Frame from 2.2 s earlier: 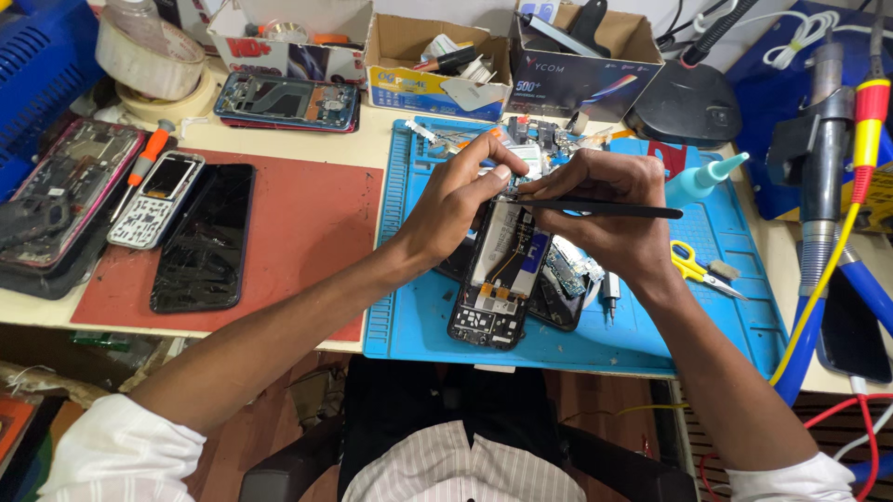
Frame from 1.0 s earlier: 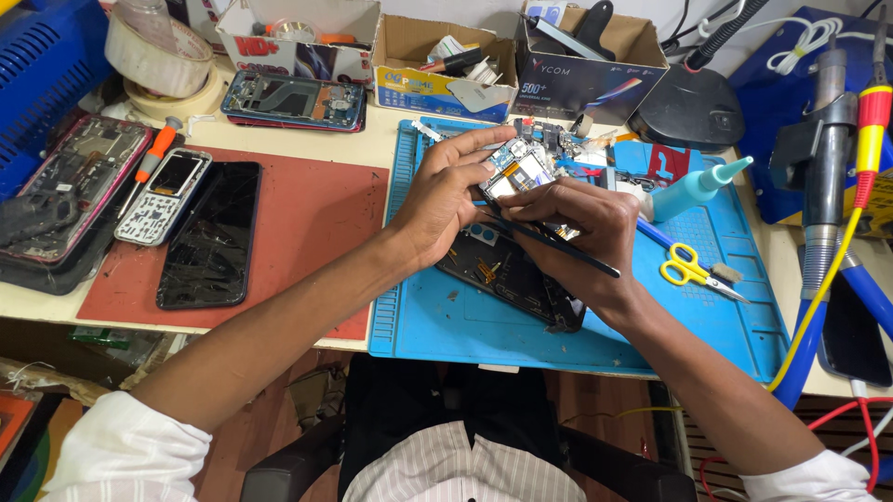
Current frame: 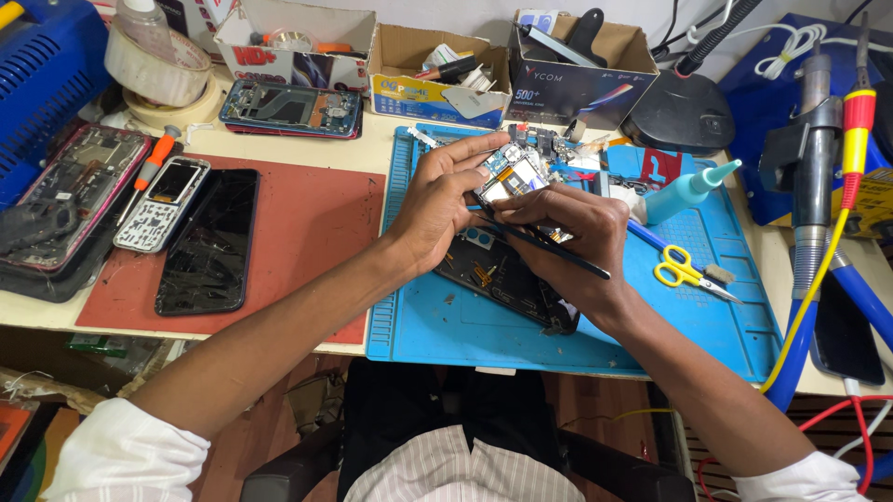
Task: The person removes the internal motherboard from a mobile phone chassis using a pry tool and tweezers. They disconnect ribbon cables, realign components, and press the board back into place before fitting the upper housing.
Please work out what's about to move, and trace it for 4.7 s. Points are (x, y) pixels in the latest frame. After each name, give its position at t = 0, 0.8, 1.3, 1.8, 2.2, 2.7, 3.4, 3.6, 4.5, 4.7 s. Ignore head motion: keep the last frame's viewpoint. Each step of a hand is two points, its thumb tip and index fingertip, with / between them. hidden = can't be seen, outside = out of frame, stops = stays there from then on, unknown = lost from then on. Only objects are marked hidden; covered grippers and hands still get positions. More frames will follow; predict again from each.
opened phone chassis with battery: (525, 201) (523, 201) (521, 199) (513, 202) (508, 201) (494, 200) (489, 198) (487, 196) (503, 218) (506, 235)
black tweezers: (544, 243) (547, 247) (544, 248) (537, 260) (539, 263) (540, 272) (549, 276) (551, 277) (595, 198) (589, 212)
left hand: (484, 174)/(511, 139) (482, 170)/(508, 140) (481, 172)/(507, 140) (473, 173)/(499, 142) (464, 167)/(492, 137) (446, 156)/(468, 127) (433, 155)/(454, 123) (428, 151)/(450, 121) (453, 162)/(479, 130) (466, 168)/(490, 138)
right hand: (508, 233)/(506, 215) (508, 237)/(508, 219) (506, 236)/(507, 218) (505, 246)/(501, 231) (506, 251)/(503, 232) (504, 259)/(503, 244) (513, 270)/(513, 253) (513, 274)/(517, 259) (597, 195)/(572, 158) (592, 195)/(564, 170)

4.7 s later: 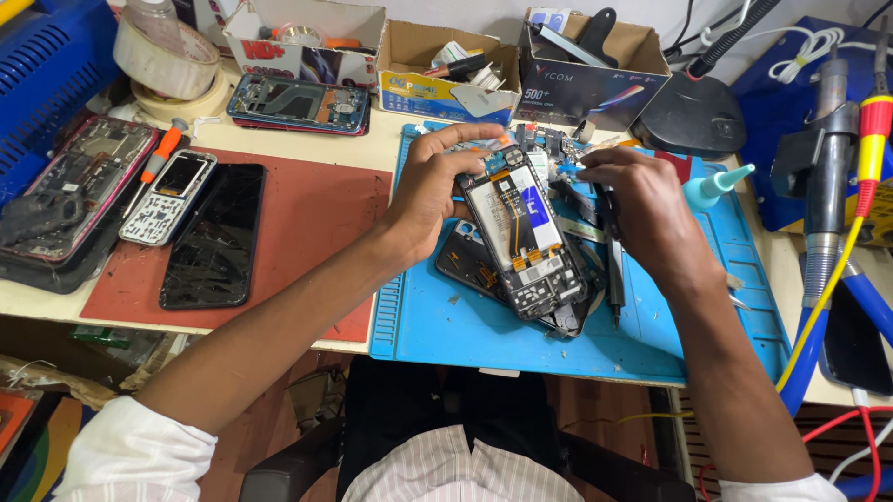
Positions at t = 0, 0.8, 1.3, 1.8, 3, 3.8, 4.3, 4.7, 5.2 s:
opened phone chassis with battery: (519, 233) (471, 236) (478, 242) (480, 259) (490, 259) (496, 251) stops
black tweezers: (604, 212) hidden hidden hidden (598, 236) (598, 236) hidden hidden hidden
small black speaker cover: hidden (570, 273) (567, 285) (570, 254) (564, 219) (550, 151) (515, 174) (509, 176) (518, 177)
left hand: (481, 165)/(506, 136) (478, 152)/(510, 149) (500, 155)/(535, 173) (512, 167)/(544, 175) (544, 219)/(543, 184) (504, 124)/(551, 159) (481, 117)/(532, 168) (479, 119)/(527, 169) (503, 147)/(522, 165)
right hand: (606, 196)/(578, 170) (555, 258)/(544, 235) (583, 309)/(548, 257) (602, 245)/(607, 237) (576, 216)/(584, 202) (580, 174)/(587, 154) (538, 196)/(550, 174) (531, 204)/(537, 183) (533, 200)/(532, 178)

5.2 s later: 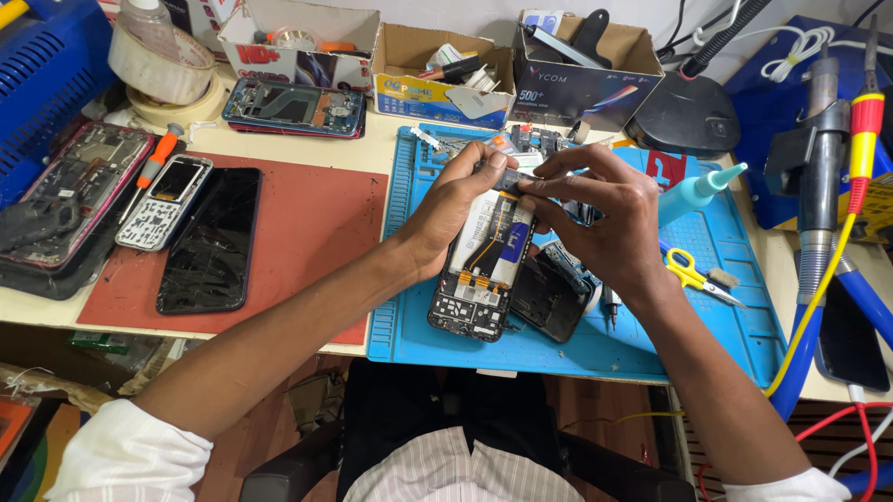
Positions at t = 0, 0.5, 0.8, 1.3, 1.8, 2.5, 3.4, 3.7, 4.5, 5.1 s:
opened phone chassis with battery: (484, 254) (491, 246) (496, 245) (507, 244) (507, 248) (505, 244) (509, 238) (507, 224) (538, 223) (466, 168)
small black speaker cover: (511, 180) (527, 182) (533, 181) (538, 180) (535, 184) (531, 175) (530, 163) (501, 143) (494, 288) (469, 240)
left hand: (495, 150)/(515, 168) (514, 161)/(507, 168) (515, 160)/(519, 174) (512, 159)/(521, 184) (532, 181)/(535, 179) (533, 184)/(529, 175) (519, 167)/(513, 158) (497, 142)/(494, 145) (523, 170)/(542, 168) (472, 112)/(502, 132)
right hand: (527, 203)/(525, 181) (552, 202)/(549, 187) (555, 202)/(568, 202) (561, 193)/(562, 182) (553, 186)/(556, 181) (559, 204)/(558, 195) (571, 199)/(556, 181) (560, 187)/(533, 168) (579, 180)/(573, 137) (565, 196)/(558, 176)

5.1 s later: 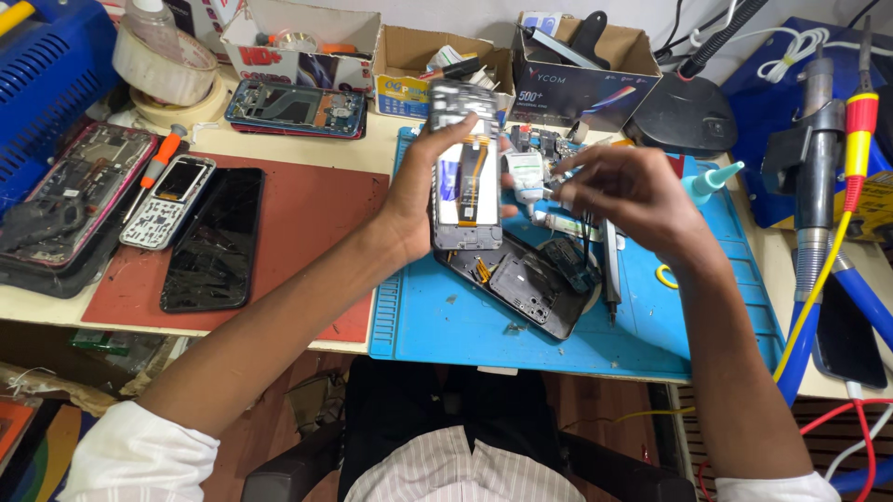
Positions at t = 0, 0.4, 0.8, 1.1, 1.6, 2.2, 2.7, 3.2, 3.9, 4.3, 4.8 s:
opened phone chassis with battery: (465, 167) (451, 168) (453, 175) (454, 178) (444, 172) (445, 185) (449, 198) (495, 238) stops
small black speaker cover: (467, 238) (459, 236) (458, 245) (457, 247) (453, 240) (416, 242) (414, 252) (449, 281) (440, 285) (439, 285) (445, 290)
black motherboard cover plate: (527, 290) (527, 290) (546, 289) (570, 240) (543, 299) stops
left hand: (469, 113)/(500, 132) (435, 93)/(465, 91) (439, 89)/(487, 111) (441, 91)/(480, 102) (404, 99)/(466, 119) (454, 79)/(497, 150) (461, 96)/(507, 158) (517, 149)/(555, 195) (504, 180)/(540, 204) (506, 178)/(542, 211) (502, 184)/(541, 221)
right hand: (562, 195)/(555, 175) (533, 309)/(492, 255) (550, 291)/(531, 251) (578, 217)/(571, 202) (525, 268)/(502, 250) (466, 258)/(457, 254) (521, 221)/(508, 196) (549, 174)/(549, 167) (550, 181)/(554, 161) (550, 184)/(547, 166) (565, 171)/(569, 163)

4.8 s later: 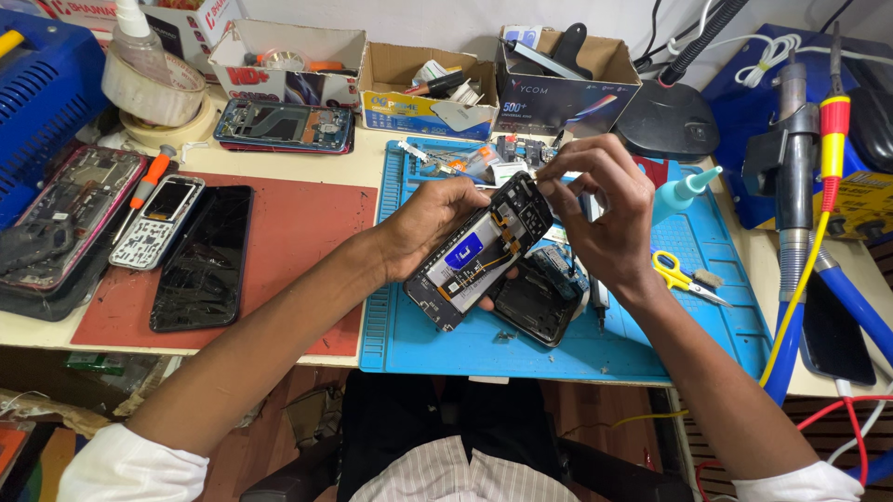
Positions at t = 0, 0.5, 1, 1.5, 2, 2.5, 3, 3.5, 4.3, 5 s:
left hand: (486, 195)/(526, 230) (493, 187)/(529, 218) (500, 192)/(529, 231) (500, 189)/(529, 228) (498, 187)/(526, 219) (509, 191)/(532, 228) (512, 196)/(528, 238) (514, 203)/(532, 241) (510, 205)/(530, 244) (515, 198)/(539, 231)
right hand: (547, 181)/(550, 173) (548, 183)/(555, 171) (541, 189)/(546, 173) (531, 198)/(533, 188) (532, 205)/(525, 196) (533, 207)/(529, 198) (536, 198)/(553, 185) (540, 203)/(538, 194) (536, 209)/(556, 180) (530, 208)/(551, 175)

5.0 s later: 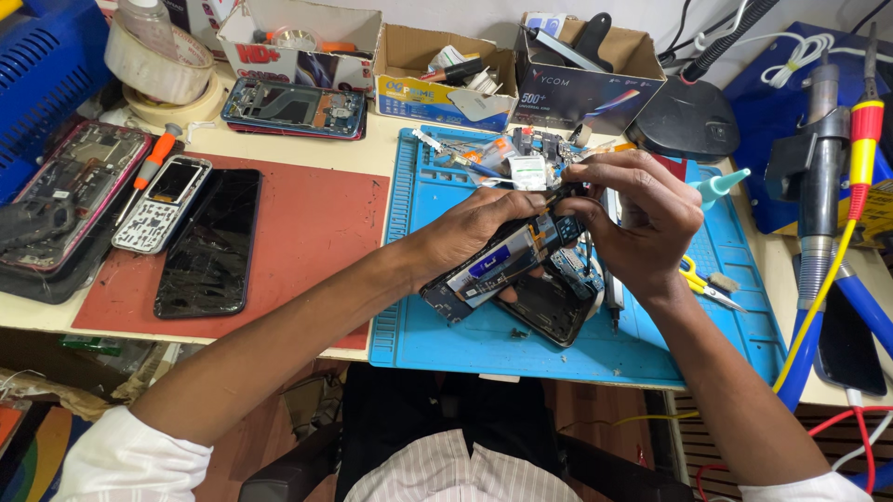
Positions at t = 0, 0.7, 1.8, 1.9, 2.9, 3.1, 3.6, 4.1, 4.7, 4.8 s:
left hand: (540, 190)/(560, 225) (542, 192)/(566, 219) (543, 207)/(567, 208) (541, 210)/(565, 211) (545, 206)/(568, 207) (539, 206)/(561, 213) (536, 213)/(562, 212) (547, 235)/(571, 209) (546, 232)/(567, 211) (548, 230)/(570, 216)
right hand: (554, 201)/(579, 168) (566, 198)/(573, 191) (560, 217)/(556, 215) (560, 218)/(556, 216) (566, 218)/(557, 210) (562, 208)/(559, 210) (569, 199)/(565, 207) (574, 196)/(575, 207) (581, 207)/(572, 206) (581, 206)/(572, 205)

